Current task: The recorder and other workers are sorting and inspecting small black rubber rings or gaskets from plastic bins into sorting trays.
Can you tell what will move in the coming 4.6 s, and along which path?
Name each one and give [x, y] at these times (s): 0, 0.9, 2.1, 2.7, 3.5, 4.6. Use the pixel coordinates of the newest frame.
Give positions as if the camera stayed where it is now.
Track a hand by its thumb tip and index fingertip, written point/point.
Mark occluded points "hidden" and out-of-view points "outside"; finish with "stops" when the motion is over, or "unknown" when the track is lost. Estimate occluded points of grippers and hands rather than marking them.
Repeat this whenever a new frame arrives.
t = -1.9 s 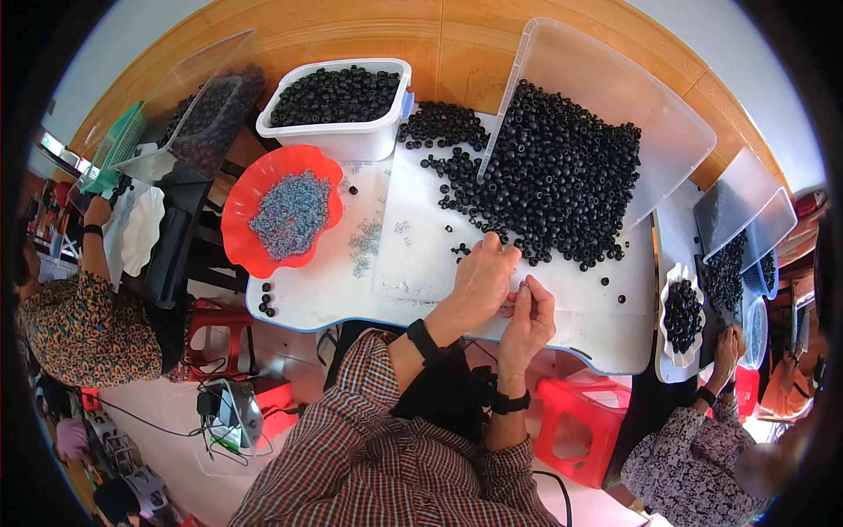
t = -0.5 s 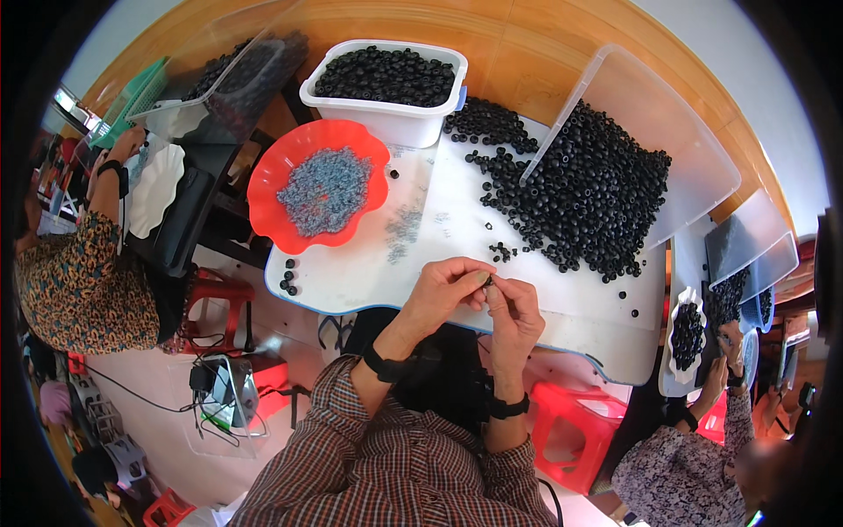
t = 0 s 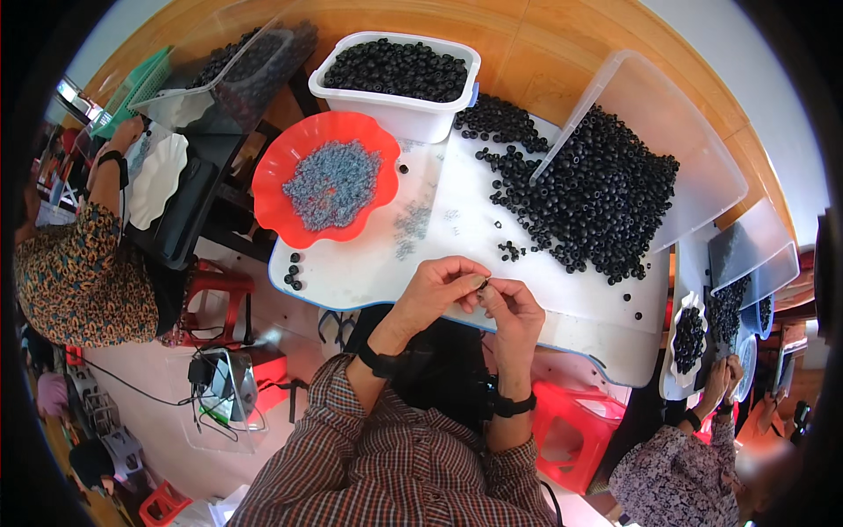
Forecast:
black round cap: [482, 283] [474, 268] hidden hidden [476, 267] [478, 272]
small black insert: hidden [507, 253] [489, 263] [487, 262] [482, 265] [483, 270]
left hand: [478, 277]/[486, 276] [466, 262]/[478, 261] unknown
right hand: [487, 290]/[489, 283] [508, 257]/[510, 248] [491, 270]/[494, 261] [491, 271]/[494, 263] [486, 273]/[488, 267] [486, 274]/[489, 270]

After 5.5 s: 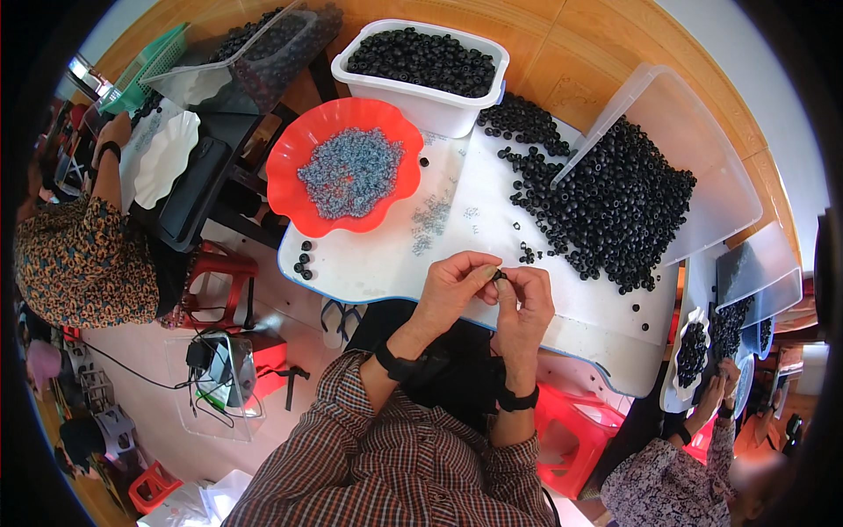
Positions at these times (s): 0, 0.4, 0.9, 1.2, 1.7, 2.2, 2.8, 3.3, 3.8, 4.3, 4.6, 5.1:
black round cap: [497, 275] [498, 278] [495, 279] [497, 278] [489, 274] [481, 269] [494, 279] [506, 288] hidden hidden hidden hidden
left hand: [488, 270]/[497, 264] [491, 274]/[500, 265] [489, 273]/[499, 265] [490, 274]/[498, 269] [494, 273]/[499, 271] [471, 261]/[488, 261] [483, 273]/[489, 267] [502, 294]/[508, 279] [493, 93]/[485, 87] [487, 211]/[502, 203] outside outside
right hand: [505, 279]/[508, 276] [505, 285]/[509, 280] [499, 285]/[506, 283] [498, 286]/[505, 282] [500, 287]/[503, 282] [505, 284]/[509, 281] [500, 286]/[501, 278] [517, 287]/[513, 290] [521, 288]/[518, 292] [521, 292]/[523, 280] [521, 295]/[523, 283] [536, 317]/[539, 303]

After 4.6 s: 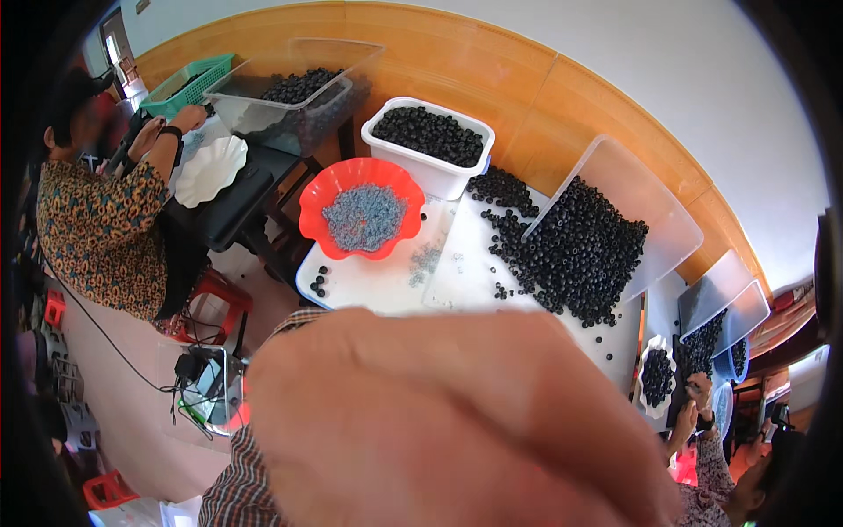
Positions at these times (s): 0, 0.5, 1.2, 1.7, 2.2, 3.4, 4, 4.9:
left hand: [484, 338]/[523, 320] [496, 495]/[533, 484] outside outside unknown
right hand: [497, 324]/[499, 314] [509, 331]/[511, 320] [496, 343]/[500, 333] [496, 339]/[500, 329] [488, 325]/[491, 315] [482, 332]/[483, 323] [483, 335]/[483, 327] [493, 332]/[494, 325]

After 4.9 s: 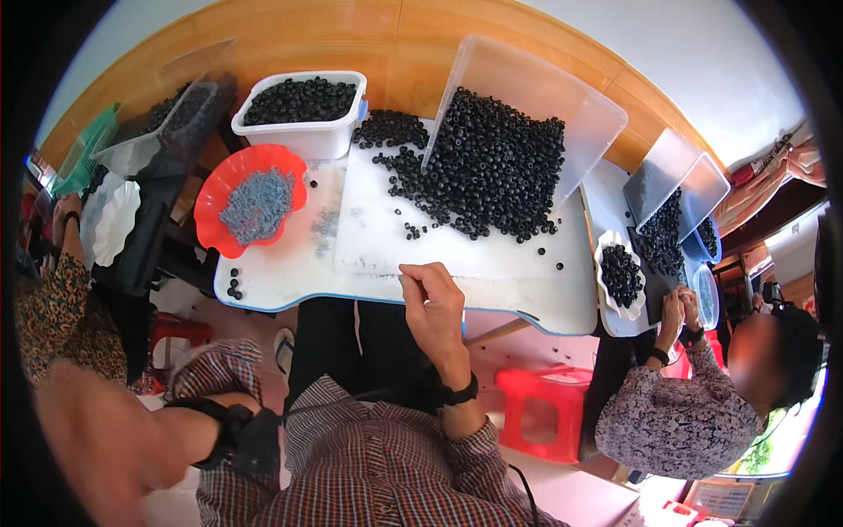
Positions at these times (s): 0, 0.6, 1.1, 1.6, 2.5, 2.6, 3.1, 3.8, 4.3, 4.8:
right hand: [407, 277]/[404, 269] [398, 275]/[397, 267] [387, 277]/[386, 269] [382, 272]/[379, 265] [393, 278]/[390, 271] [388, 277]/[386, 270] [399, 272]/[396, 266] stops

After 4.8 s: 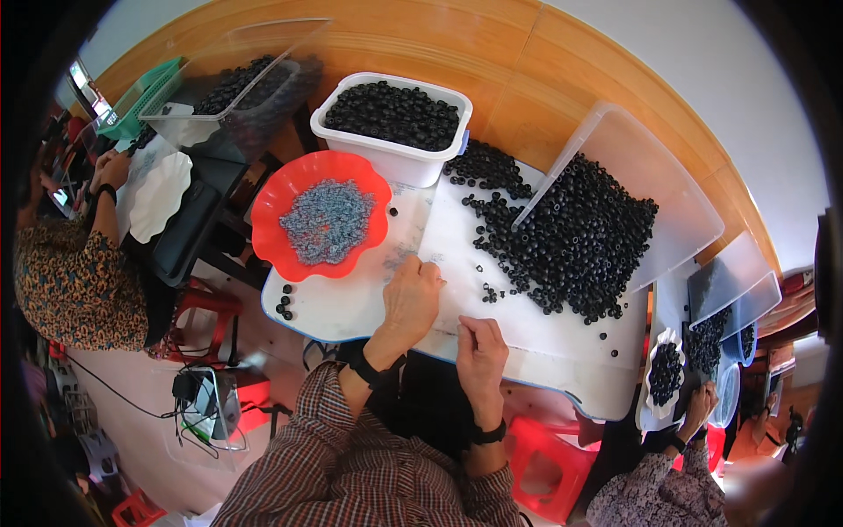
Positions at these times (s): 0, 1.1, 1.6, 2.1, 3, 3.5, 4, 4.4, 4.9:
handful of small black parts: hidden hidden hidden hidden [524, 296] [494, 297] stops
left hand: [438, 282]/[435, 275] [466, 310]/[464, 320] [483, 304]/[478, 304] [493, 285]/[498, 268] [512, 302]/[530, 288] [481, 306]/[502, 286] [481, 309]/[487, 290] [486, 312]/[493, 299] [464, 311]/[474, 301]
right hand: [466, 327]/[465, 319] [473, 322]/[475, 319] [502, 322]/[506, 319] [546, 318]/[551, 316] [525, 313]/[528, 308] [502, 312]/[505, 308] [516, 320]/[519, 316] [515, 322]/[519, 318] [503, 323]/[509, 318]

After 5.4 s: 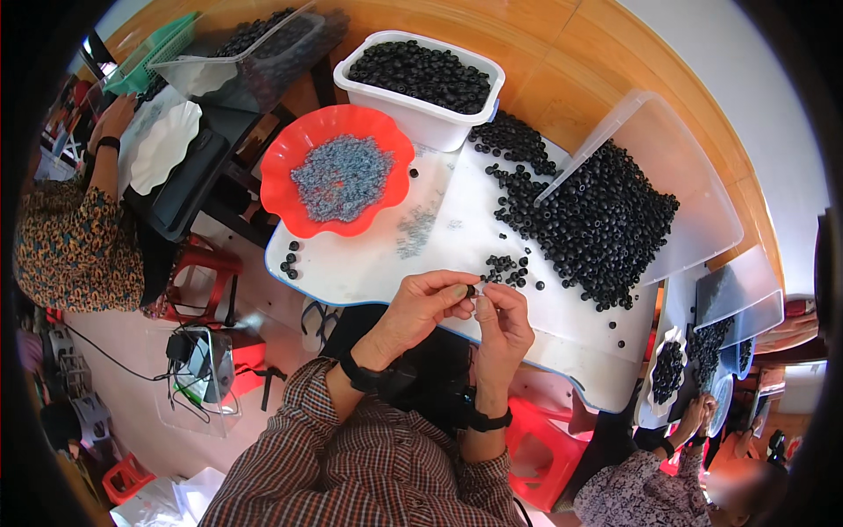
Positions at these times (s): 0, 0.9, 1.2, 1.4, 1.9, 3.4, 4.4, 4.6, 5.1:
black round cap: [470, 290] [454, 314] [457, 304] [455, 298] [457, 297] [458, 293] [462, 296] stops
small black insert: hidden hidden hidden [512, 288] [511, 290] [471, 292] stops
left hand: [458, 287]/[474, 279] [448, 312]/[461, 309] [450, 303]/[464, 299] [448, 295]/[461, 289] [449, 293]/[462, 287] [446, 289]/[464, 285] [452, 292]/[466, 287] stops
right hand: [482, 300]/[488, 293] [456, 320]/[460, 316] [474, 310]/[477, 308] [513, 300]/[518, 297] [512, 298]/[517, 295] [474, 300]/[477, 291] [467, 303]/[472, 296] stops

